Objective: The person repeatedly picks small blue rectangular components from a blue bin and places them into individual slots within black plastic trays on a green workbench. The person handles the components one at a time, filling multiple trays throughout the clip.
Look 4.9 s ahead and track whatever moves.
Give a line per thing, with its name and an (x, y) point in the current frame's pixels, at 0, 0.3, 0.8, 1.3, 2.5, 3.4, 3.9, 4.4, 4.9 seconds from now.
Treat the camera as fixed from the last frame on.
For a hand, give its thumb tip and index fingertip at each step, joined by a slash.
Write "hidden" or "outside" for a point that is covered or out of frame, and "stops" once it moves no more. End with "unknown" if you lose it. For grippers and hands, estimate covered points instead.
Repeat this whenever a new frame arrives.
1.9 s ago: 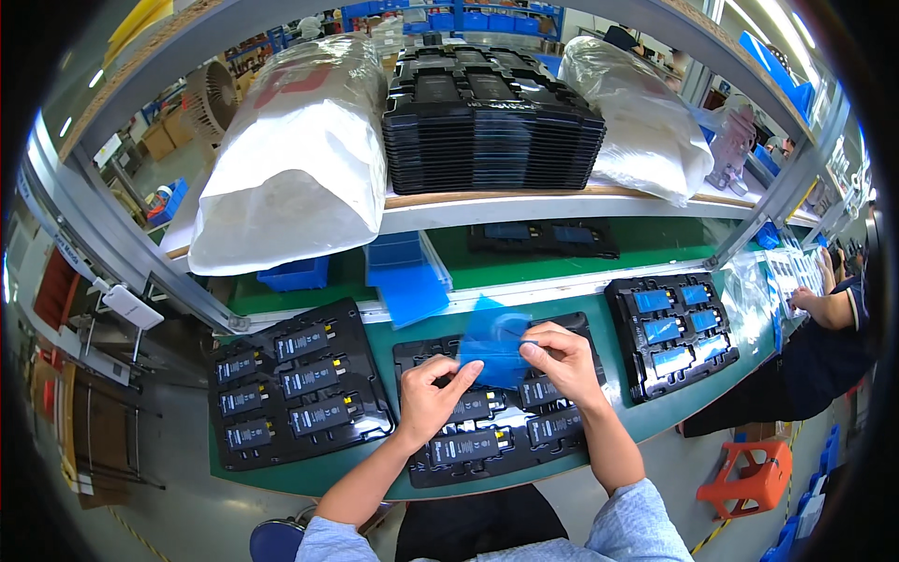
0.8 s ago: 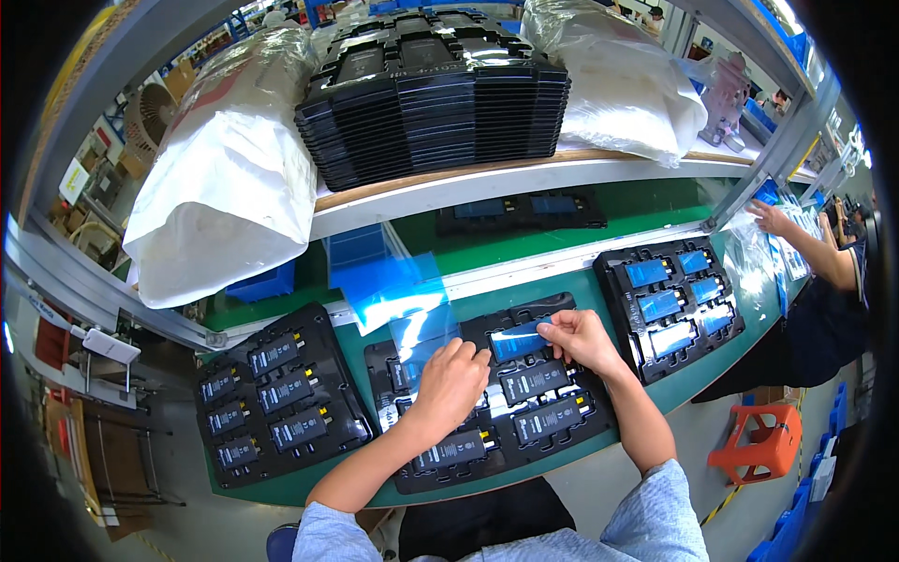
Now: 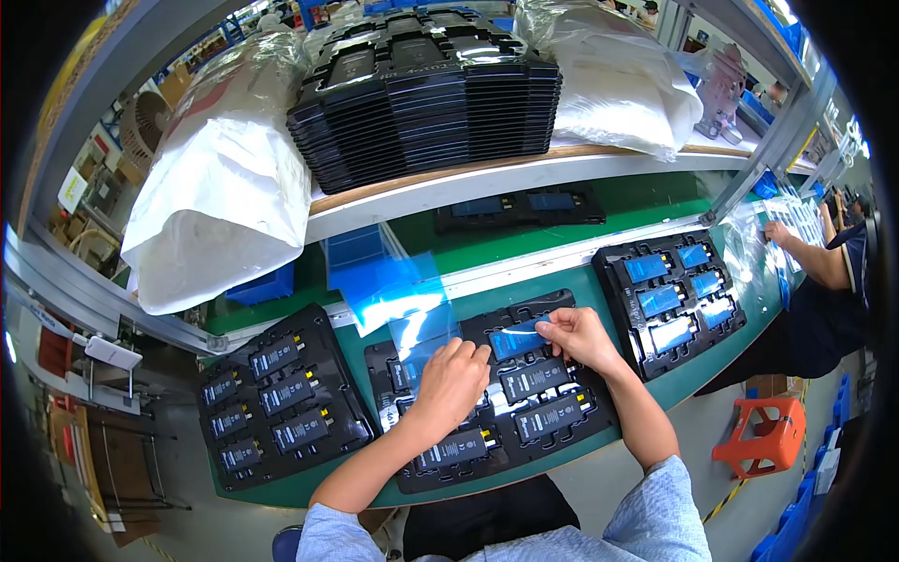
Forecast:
clear backing sheet with blue films: (424, 326) (426, 326) (427, 325) (506, 323) (517, 362) (427, 384) stops
blue protective film: hidden hidden hidden hidden (514, 350) (534, 377) stops
left hand: (485, 370)/(486, 351) (486, 374)/(495, 348) (479, 371)/(490, 347) (504, 356)/(481, 298) (499, 358)/(481, 369) (491, 420)/(486, 403) (491, 416)/(490, 398) (488, 419)/(506, 391) (487, 418)/(500, 392)
right hand: (540, 326)/(546, 338) (537, 328)/(543, 335) (546, 316)/(562, 315) (542, 336)/(533, 338) (542, 340)/(535, 337) (555, 368)/(558, 375) (556, 369)/(559, 376) (553, 370)/(558, 375) (564, 366)/(584, 368)

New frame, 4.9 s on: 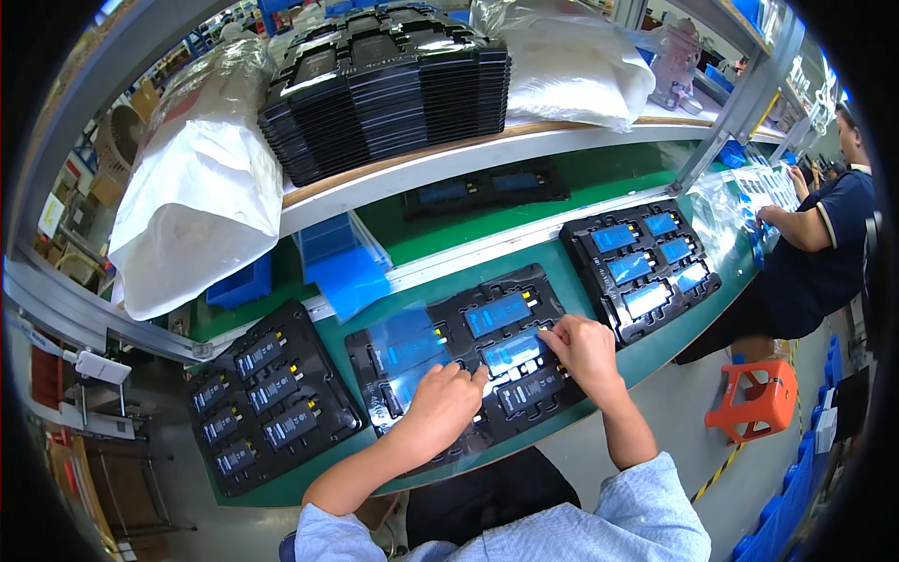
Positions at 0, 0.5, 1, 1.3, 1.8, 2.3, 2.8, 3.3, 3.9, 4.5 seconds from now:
clear backing sheet with blue films: (412, 362) (518, 355) (524, 395) (524, 399) (518, 415) (386, 441) (401, 433) (404, 429) (410, 424) (512, 455)
left hand: (471, 396)/(480, 368) (507, 402)/(505, 333) (507, 401)/(494, 336) (513, 406)/(502, 347) (519, 405)/(506, 352) (469, 441)/(450, 435) (462, 446)/(490, 402) (468, 441)/(495, 402) (483, 439)/(506, 404) (500, 480)/(512, 447)
right hand: (541, 338)/(561, 339) (562, 384)/(553, 379) (551, 395)/(555, 359) (560, 392)/(553, 385) (555, 382)/(551, 380) (566, 368)/(568, 378) (554, 374)/(556, 380) (553, 374)/(555, 380) (546, 377)/(556, 373) (534, 463)/(520, 453)

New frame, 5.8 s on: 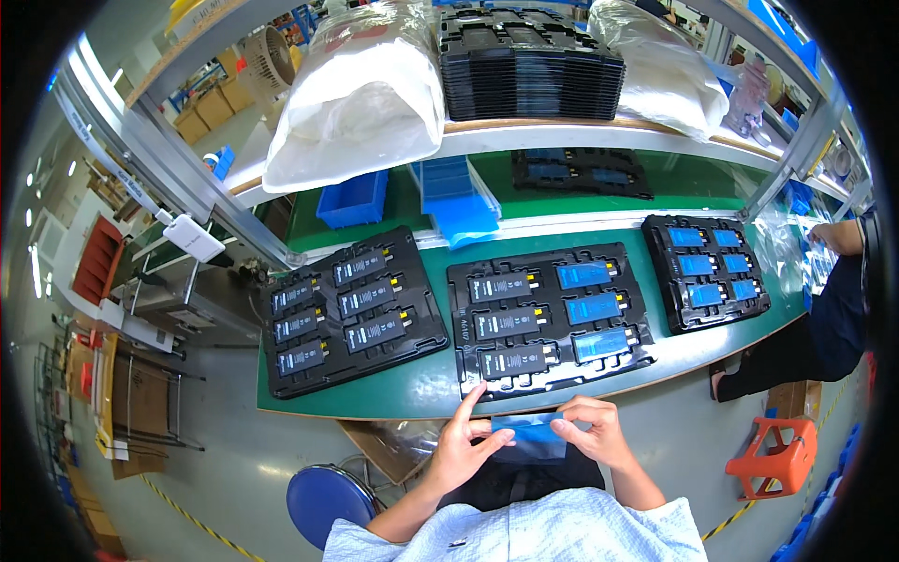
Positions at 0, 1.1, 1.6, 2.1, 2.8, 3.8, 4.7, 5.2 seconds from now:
clear backing sheet with blue films: (528, 440) (479, 448) (482, 448) (491, 447) (513, 419) (512, 459) (498, 436) (488, 419)
blue protective film: (527, 426) (519, 369) stops
blue protective film: hidden hidden hidden hidden hidden (519, 448) (534, 342) (511, 334)
left hand: (507, 433)/(481, 385) (489, 407)/(481, 385) (489, 406)/(485, 382) (490, 411)/(494, 386) (488, 451)/(484, 414) (500, 458)/(505, 446) (478, 391)/(476, 381) (478, 372)/(477, 355)
right hand: (553, 426)/(558, 425) (545, 362)/(546, 363) (543, 363)/(545, 363) (540, 365)/(543, 363) (532, 444)/(526, 445) (543, 443)/(548, 426) (559, 340)/(559, 346) (531, 326)/(538, 338)

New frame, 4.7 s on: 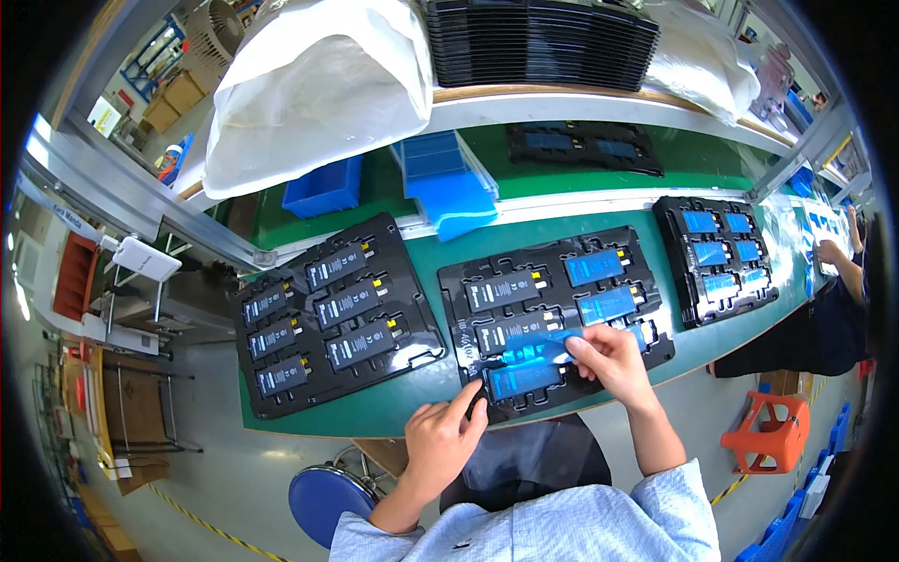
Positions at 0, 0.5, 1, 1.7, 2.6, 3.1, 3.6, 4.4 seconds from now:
clear backing sheet with blue films: (506, 452) (494, 433) (494, 434) (494, 435) (522, 482) (531, 477) (541, 484) (493, 439)
blue protective film: (541, 346) (513, 335) stops
blue protective film: hidden hidden hidden hidden (518, 460) (535, 472) (559, 412) (587, 316)
left hand: (482, 405)/(478, 393) (479, 381)/(477, 361) (477, 379)/(477, 358) (479, 385)/(487, 356) (522, 461)/(515, 449) (537, 481)/(547, 469) (526, 461)/(525, 453) (457, 392)/(457, 382)
right hand: (570, 344)/(569, 348) (537, 326)/(544, 338) (537, 326)/(547, 342) (536, 330)/(549, 329) (545, 463)/(539, 459) (546, 467)/(534, 475) (542, 469)/(530, 452) (600, 321)/(599, 326)

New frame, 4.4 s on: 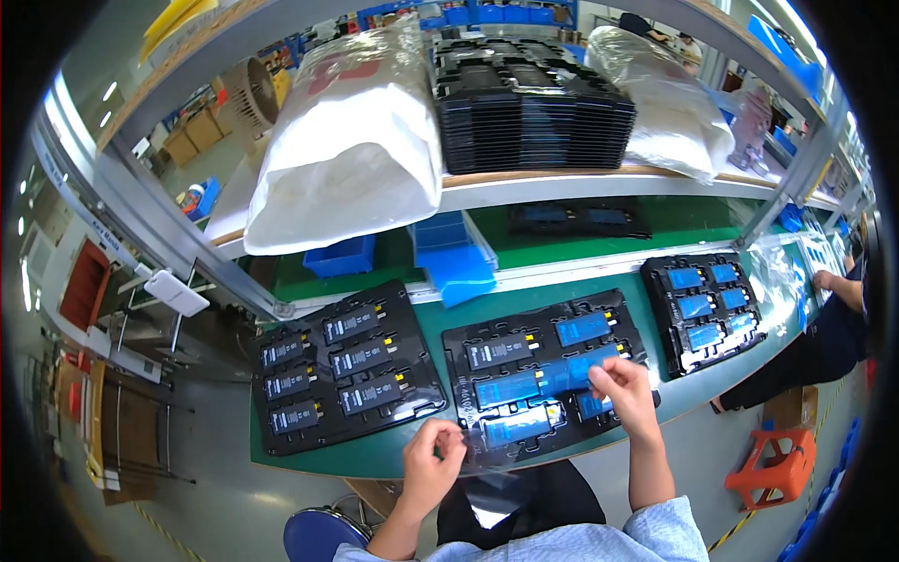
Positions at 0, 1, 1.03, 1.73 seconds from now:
clear backing sheet with blue films: (489, 481) (494, 428) (494, 428) (504, 427)
blue protective film: (576, 371) (503, 353) stops
left hand: (457, 438)/(457, 429) (474, 412)/(468, 378) (475, 412)/(468, 378) (482, 409)/(480, 372)
right hand: (588, 374)/(588, 380) (524, 346)/(527, 354) stops

